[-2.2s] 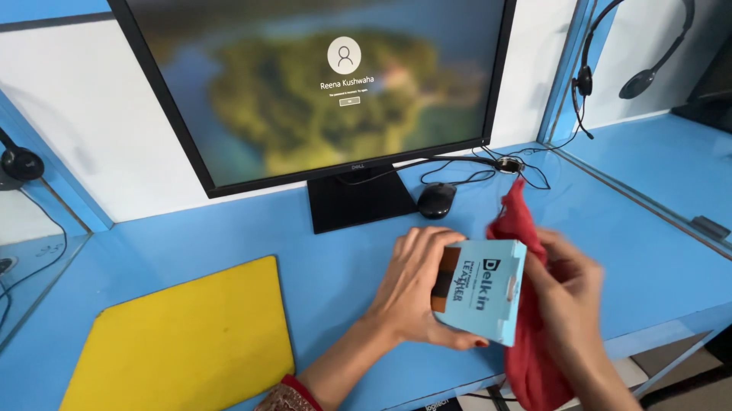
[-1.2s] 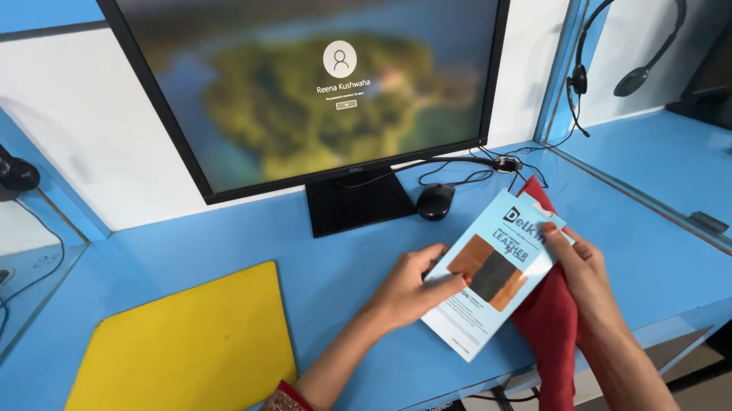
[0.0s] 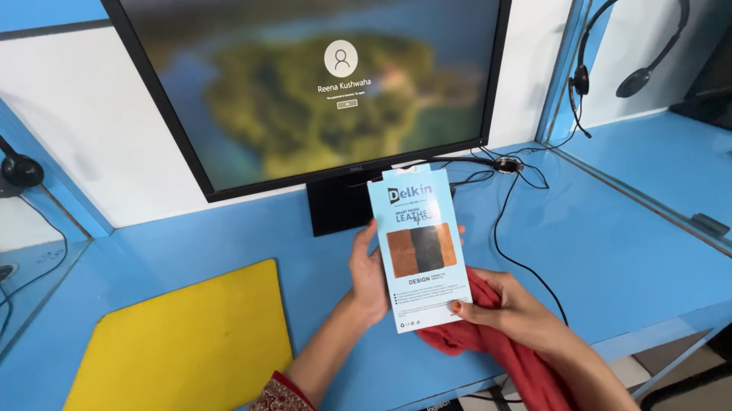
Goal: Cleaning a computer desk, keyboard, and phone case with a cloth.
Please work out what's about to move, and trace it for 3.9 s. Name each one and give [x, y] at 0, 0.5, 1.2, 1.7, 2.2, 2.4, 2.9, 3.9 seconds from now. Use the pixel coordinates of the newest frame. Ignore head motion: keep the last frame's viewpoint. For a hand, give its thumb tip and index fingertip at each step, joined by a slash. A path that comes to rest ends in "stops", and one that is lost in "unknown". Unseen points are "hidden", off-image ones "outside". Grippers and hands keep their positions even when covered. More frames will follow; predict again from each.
red cloth: [492, 337] [502, 333] [490, 325] [488, 325] [487, 325] [486, 324] [495, 310] [494, 333]
left hand: [372, 215]/[443, 215] [349, 209]/[434, 210] [359, 209]/[425, 198] [367, 215]/[426, 219] [368, 215]/[420, 215] [367, 215]/[421, 217] stops
right hand: [452, 307]/[438, 279] [458, 287]/[458, 263] [490, 265]/[477, 243] [483, 278]/[470, 260] [479, 277]/[469, 262] [473, 286]/[469, 271] [426, 346]/[417, 323] [465, 308]/[456, 284]

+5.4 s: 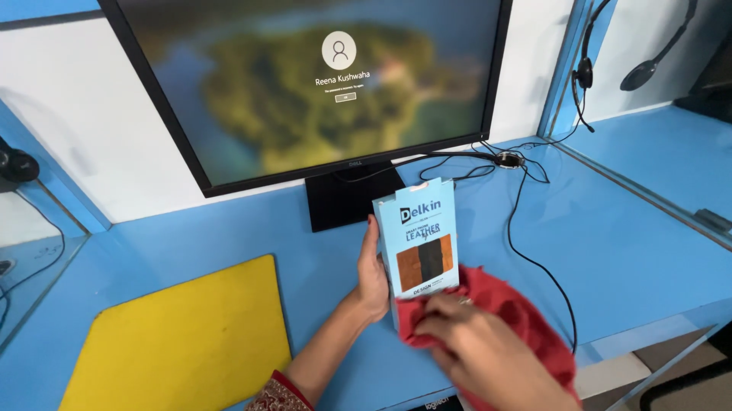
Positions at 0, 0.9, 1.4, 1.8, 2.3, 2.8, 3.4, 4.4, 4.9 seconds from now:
light blue phone case box: [421, 256] [428, 264] [410, 254] [407, 255] [430, 262] [460, 259] [482, 339] [459, 294] [459, 292]
red cloth: [498, 308] [478, 316] [474, 335] [485, 349] [462, 329] [451, 337] [533, 279] [526, 325] [521, 325]
left hand: [369, 219]/[429, 225] [379, 220]/[439, 227] [356, 215]/[429, 216] [353, 219]/[411, 215] [393, 247]/[453, 232] [419, 278]/[471, 237] [490, 340]/[482, 269] [470, 319]/[464, 257] [462, 318]/[457, 255]
right hand: [432, 350]/[420, 332] [469, 288]/[479, 234] [446, 315]/[455, 256] [462, 319]/[452, 284] [459, 293]/[467, 261] [460, 343]/[450, 304] [538, 322]/[516, 300] [547, 295]/[525, 286] [538, 279]/[519, 278]

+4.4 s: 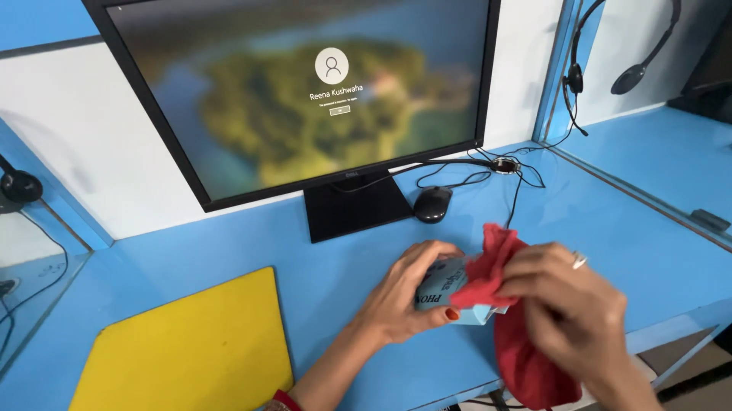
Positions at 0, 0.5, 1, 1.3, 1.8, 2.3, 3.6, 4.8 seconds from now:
light blue phone case box: [450, 292] [450, 291] [392, 257] [382, 260] [383, 243] [395, 249] [438, 265] outside
red cloth: [515, 320] [512, 321] [442, 321] [473, 310] [469, 322] [453, 326] [438, 360] outside
left hand: [460, 316]/[455, 257] [451, 315]/[448, 255] [347, 243]/[391, 219] [340, 232]/[393, 212] [368, 214]/[366, 213] [355, 226]/[428, 229] [434, 267]/[411, 230] [545, 377]/[547, 334]
right hand: [535, 290]/[512, 282] [527, 276]/[508, 275] [442, 303]/[431, 263] [397, 355]/[409, 266] [440, 293]/[453, 266] [428, 314]/[427, 274] [461, 316]/[446, 282] outside

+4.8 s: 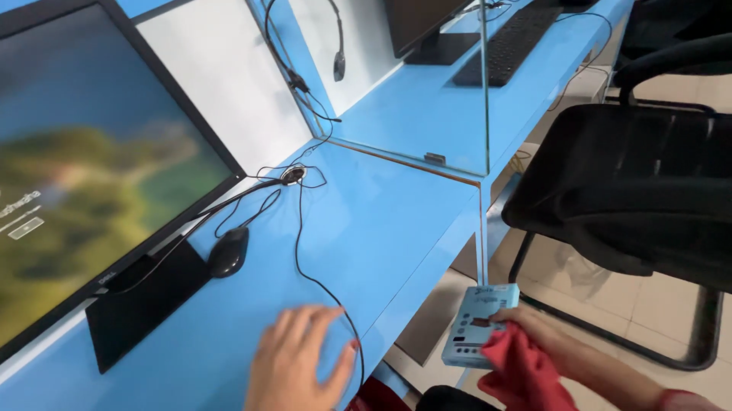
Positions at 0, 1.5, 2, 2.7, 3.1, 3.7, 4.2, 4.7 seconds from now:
red cloth: [524, 371] [316, 297] [371, 242] [353, 258] [285, 354] [376, 235] [275, 362] [299, 313]
thin black cable: [302, 274] [300, 284] [255, 292] [368, 224] [286, 292] [350, 221] [262, 324] [277, 285]
left hand: [350, 352]/[342, 311] [267, 321]/[282, 283] [247, 308]/[239, 295] [241, 311]/[222, 285] [237, 310]/[229, 288] [235, 310]/[231, 295] [229, 305]/[217, 284] [234, 306]/[219, 285]
right hand: [489, 352]/[479, 347] [301, 292]/[286, 259] [358, 237]/[359, 208] [336, 249]/[330, 220] [265, 345]/[248, 306] [354, 228]/[354, 196] [248, 372]/[228, 324] [277, 313]/[265, 275]

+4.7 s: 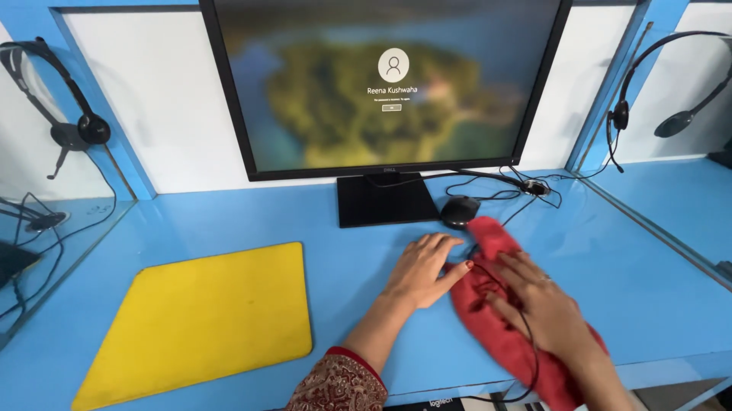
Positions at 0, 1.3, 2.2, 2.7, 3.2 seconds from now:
red cloth: [509, 314] [507, 278] [531, 312] [535, 267] [465, 201]
black computer mouse: [460, 211] [463, 219] [479, 254] [486, 233] [482, 226]
thin black cable: [492, 276] [501, 274] [582, 272] [570, 253] hidden
left hand: [467, 266]/[458, 242] [455, 251]/[460, 215] [490, 276]/[457, 239] [494, 257]/[465, 217] [492, 252]/[463, 211]
right hand: [493, 299]/[498, 262] [483, 243]/[502, 241] [532, 328]/[538, 291] [508, 251]/[524, 227] [471, 193]/[487, 178]

